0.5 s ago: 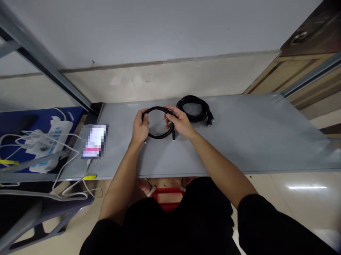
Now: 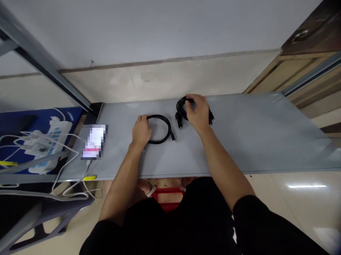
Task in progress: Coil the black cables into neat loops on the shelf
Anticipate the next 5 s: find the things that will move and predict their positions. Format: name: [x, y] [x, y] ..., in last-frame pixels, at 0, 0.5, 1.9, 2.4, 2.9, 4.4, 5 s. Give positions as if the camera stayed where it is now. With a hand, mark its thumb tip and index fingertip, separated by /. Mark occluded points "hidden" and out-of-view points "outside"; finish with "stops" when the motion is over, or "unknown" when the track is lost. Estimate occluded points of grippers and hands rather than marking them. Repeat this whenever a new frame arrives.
black cable: [158, 129] [157, 131] [155, 109] stops
black cable: [189, 109] [191, 109] [155, 128] [161, 128] [161, 126] [157, 126] [163, 126]
left hand: [146, 122]/[150, 118] [146, 124]/[154, 118] [158, 110]/[157, 109] [161, 112]/[158, 107] [155, 109]/[154, 105] [125, 100]/[128, 94] [132, 102]/[134, 97]
right hand: [184, 103]/[182, 98] [201, 105]/[200, 97] [161, 114]/[162, 110] [169, 111]/[165, 110] [173, 108]/[168, 107] [172, 109]/[170, 109] [171, 110]/[168, 111]

